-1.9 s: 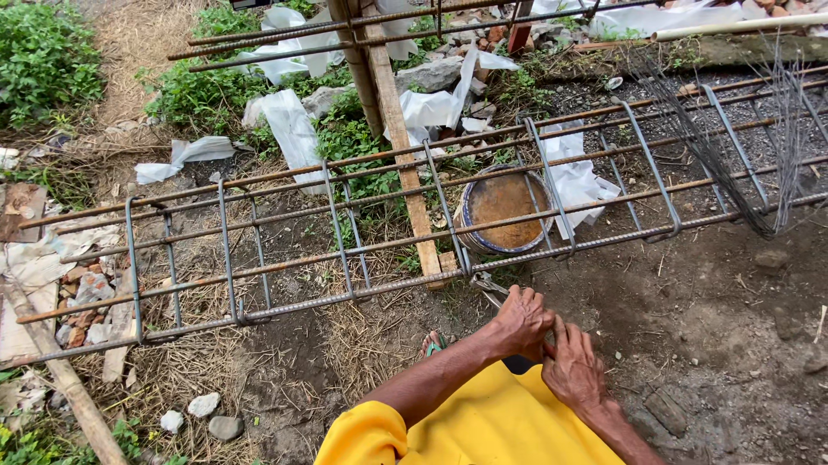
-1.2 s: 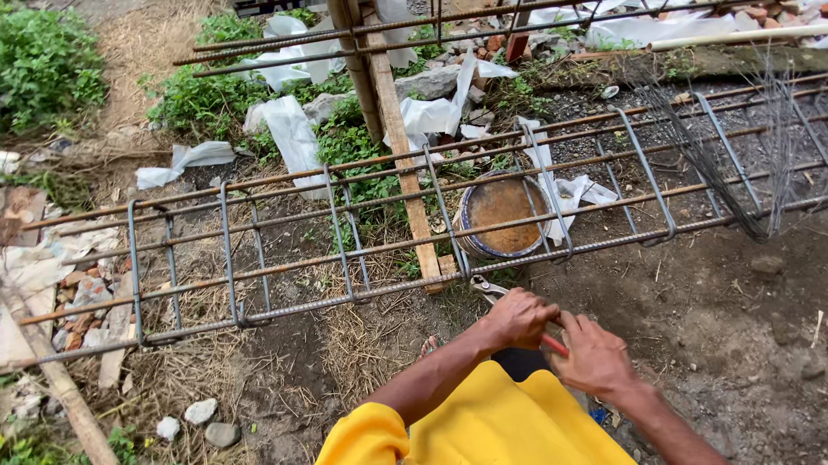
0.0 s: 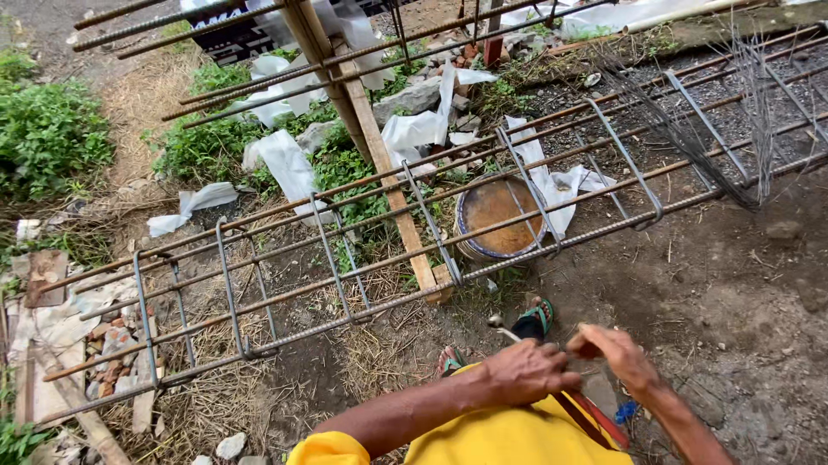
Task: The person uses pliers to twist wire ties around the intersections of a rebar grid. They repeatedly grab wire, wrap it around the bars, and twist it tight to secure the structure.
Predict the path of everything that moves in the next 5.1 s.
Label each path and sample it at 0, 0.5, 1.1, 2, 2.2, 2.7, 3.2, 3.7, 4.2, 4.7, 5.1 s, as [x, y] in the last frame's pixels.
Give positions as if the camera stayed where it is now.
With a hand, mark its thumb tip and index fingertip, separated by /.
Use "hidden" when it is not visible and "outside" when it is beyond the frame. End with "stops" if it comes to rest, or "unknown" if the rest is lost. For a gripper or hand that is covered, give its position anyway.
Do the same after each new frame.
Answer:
red-handled pliers: [563, 381] [567, 383] [636, 355] [703, 348] [701, 339] [727, 327] [744, 340] [744, 304] [704, 288] [702, 288] [694, 293]
thin piece of tie wire: hidden hidden hidden hidden hidden hidden hidden hidden hidden [772, 313] [789, 316]
left hand: [552, 377]/[573, 376] [573, 410]/[571, 400] [577, 404]/[545, 395] [564, 235]/[546, 255] [558, 235]/[545, 261] [574, 219]/[564, 238] [661, 206]/[653, 228] [652, 208]/[643, 218] [664, 200]/[673, 208] [642, 266]/[643, 273] [638, 286]/[634, 299]
right hand: [569, 350]/[565, 367] [558, 368]/[546, 356] [613, 340]/[607, 340] [677, 337]/[665, 330] [682, 327]/[669, 320] [707, 303]/[695, 305] [725, 314]/[712, 312] [723, 281]/[709, 282] [673, 277]/[666, 275] [687, 286]/[681, 255] [692, 303]/[673, 283]

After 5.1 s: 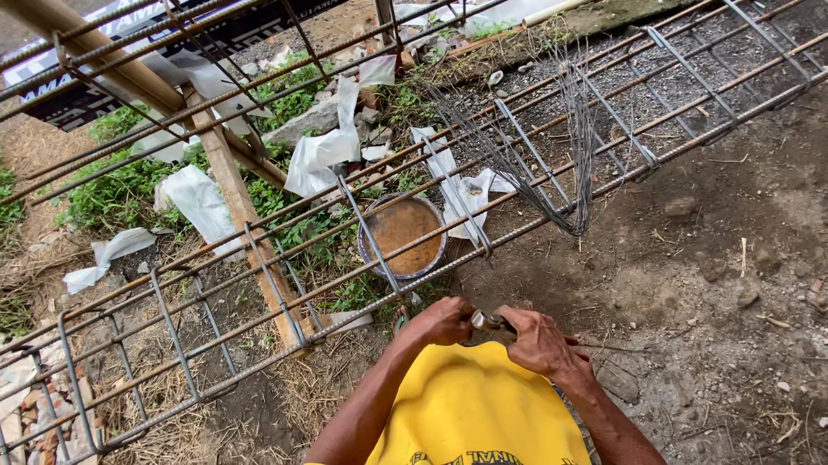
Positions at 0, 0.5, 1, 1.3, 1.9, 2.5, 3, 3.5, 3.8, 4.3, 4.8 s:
red-handled pliers: [514, 329] [514, 326] [513, 337] [496, 318] [569, 333] [544, 296] [533, 281] [529, 272] [538, 262] [530, 250] [529, 250]
thin piece of tie wire: [589, 345] [580, 350] [479, 296] [479, 270] [478, 251] [495, 253] [483, 249] [489, 250] stops
left hand: [469, 327]/[467, 339] [477, 323]/[469, 328] [454, 247]/[463, 253] [466, 244]/[477, 248] [469, 253]/[470, 250] [479, 250]/[479, 243] [466, 242]/[470, 241] [483, 248]/[484, 248] [488, 258]/[480, 243] [481, 251]/[486, 249] [483, 256]/[489, 253]
right hand: [511, 340]/[496, 322] [503, 329]/[492, 317] [485, 322]/[486, 342] [474, 294]/[474, 310] [556, 303]/[554, 300] [518, 268]/[516, 273] [508, 262]/[509, 265] [504, 255]/[505, 262] [504, 245]/[508, 252] [497, 238]/[501, 244] [495, 236]/[500, 241]

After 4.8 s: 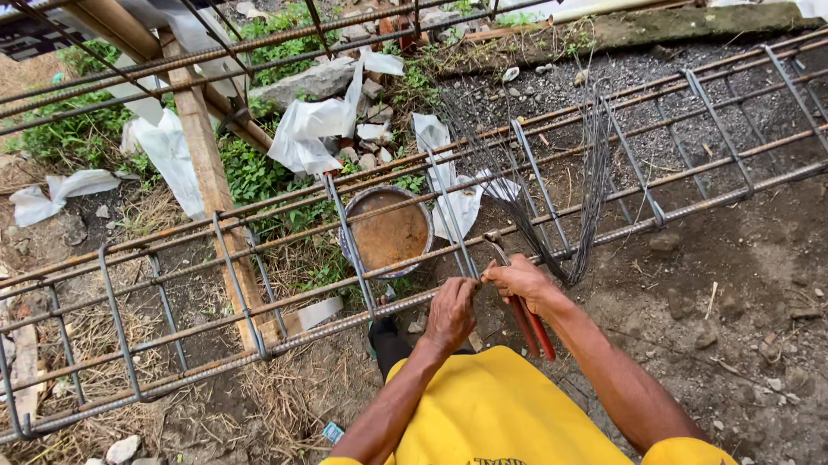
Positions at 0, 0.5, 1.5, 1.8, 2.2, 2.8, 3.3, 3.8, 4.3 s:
red-handled pliers: [520, 294] [505, 286] [511, 277] [529, 315] [596, 324] [548, 254] [541, 248] [536, 292] [542, 321]
left hand: [470, 290]/[477, 288] [476, 279]/[473, 284] [484, 284]/[477, 289] [480, 284]/[476, 282] [485, 272]/[481, 275] [481, 254]/[480, 258] [486, 250]/[483, 254] [512, 263]/[512, 261] [533, 316]/[540, 303]
right hand: [487, 272]/[492, 278] [490, 297]/[503, 304] [502, 294]/[512, 296] [486, 282]/[496, 297] [581, 334]/[571, 292] [553, 275]/[542, 258] [542, 268]/[534, 255] [564, 307]/[569, 308] [549, 334]/[561, 341]

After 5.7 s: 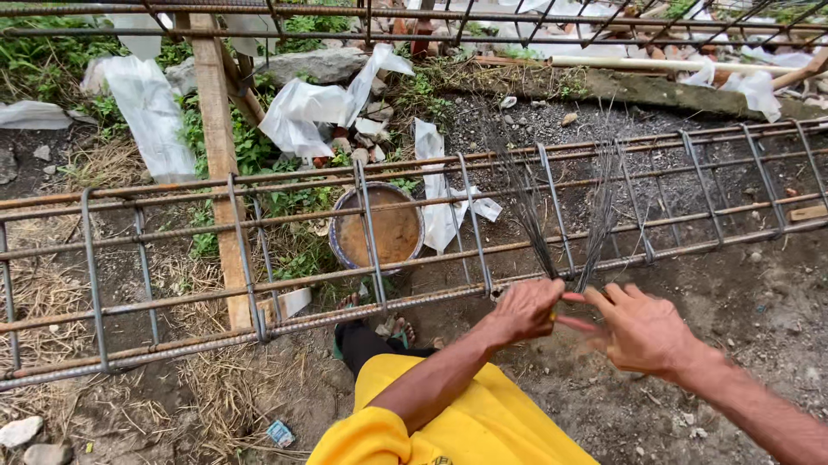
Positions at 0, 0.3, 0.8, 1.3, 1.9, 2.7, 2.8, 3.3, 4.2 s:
red-handled pliers: [554, 307] [545, 267] [526, 238] [571, 297] [564, 291] [555, 285] [556, 281] [568, 283] [546, 251]
thin piece of tie wire: hidden hidden hidden [605, 351] [590, 346] [610, 325] [611, 323] [625, 309] [586, 214]
left hand: [548, 302]/[552, 297] [541, 285]/[539, 269] [538, 265]/[534, 255] [558, 294]/[557, 287] [554, 297]/[554, 284] [552, 295]/[549, 271] [552, 300]/[550, 269] [561, 283]/[561, 266] [556, 248]/[537, 239]
right hand: [603, 332]/[592, 300] [584, 263]/[572, 244] [556, 208]/[554, 210] [609, 313]/[613, 332] [605, 307]/[600, 286] [590, 290]/[590, 277] [596, 294]/[595, 276] [580, 290]/[595, 288] [573, 236]/[548, 222]

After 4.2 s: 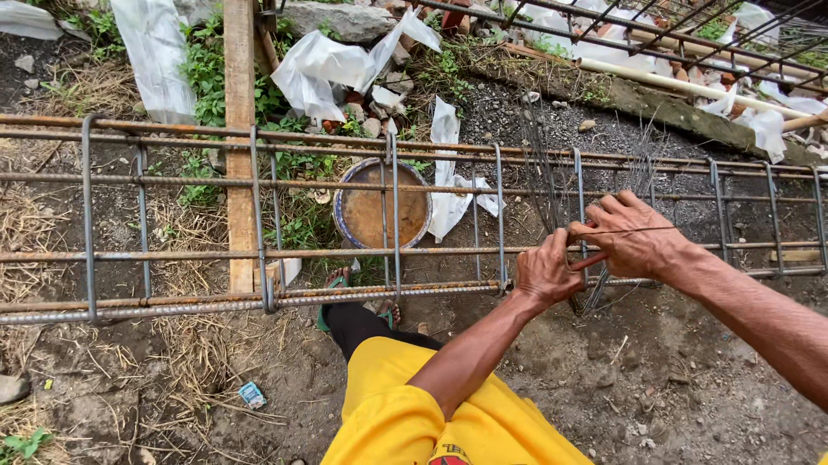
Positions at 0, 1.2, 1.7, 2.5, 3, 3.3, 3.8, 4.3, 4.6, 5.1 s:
red-handled pliers: [572, 261] [582, 296] [586, 293] [584, 321] [523, 392] [512, 392] [553, 373] [559, 384] [517, 373] [546, 386]
thin piece of tie wire: [621, 231] hidden hidden hidden [550, 451] [537, 441] [530, 416] [522, 389] [538, 416] outside
left hand: [582, 260]/[563, 247] [573, 295]/[578, 272] [585, 298]/[584, 266] [589, 334]/[576, 321] [521, 397]/[543, 384] [507, 390]/[521, 375] [482, 364]/[480, 355] [505, 356]/[486, 372] [492, 355]/[484, 354] [486, 366]/[470, 371]
right hand: [603, 251]/[580, 232] [624, 311]/[593, 270] [610, 311]/[594, 257] [600, 347]/[606, 335] [529, 410]/[532, 412] [533, 414]/[524, 408] [545, 394]/[544, 377] [545, 376]/[542, 373] [516, 380]/[505, 366] [520, 377]/[513, 382]

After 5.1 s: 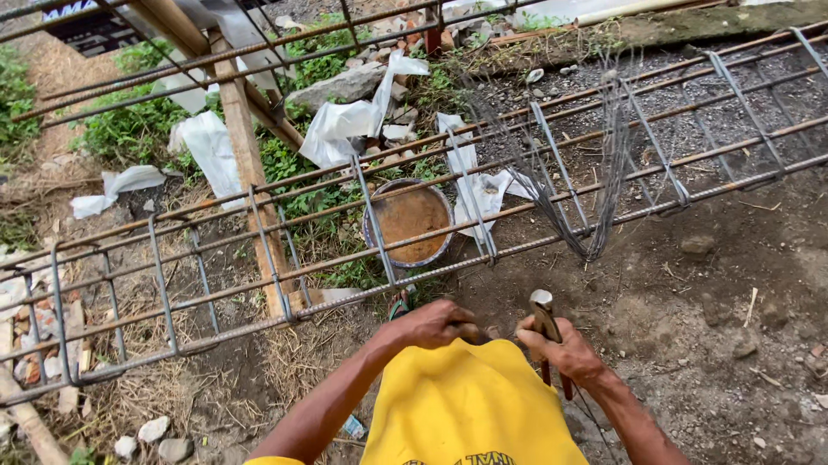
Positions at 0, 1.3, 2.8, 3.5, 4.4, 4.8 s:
red-handled pliers: [551, 338] [498, 352] [432, 299] [430, 303] [424, 315] [421, 315]
thin piece of tie wire: [589, 413] hidden [393, 280] [392, 286] [393, 297] [403, 291]
left hand: [476, 329]/[467, 339] [398, 279]/[380, 297] [388, 268]/[392, 266] [373, 273]/[380, 277] [384, 299]/[385, 308] [398, 297]/[402, 292]
right hand: [519, 335]/[518, 343] [483, 348]/[482, 345] [412, 297]/[413, 291] [410, 301]/[411, 300] [407, 295]/[407, 295] [401, 295]/[400, 301]

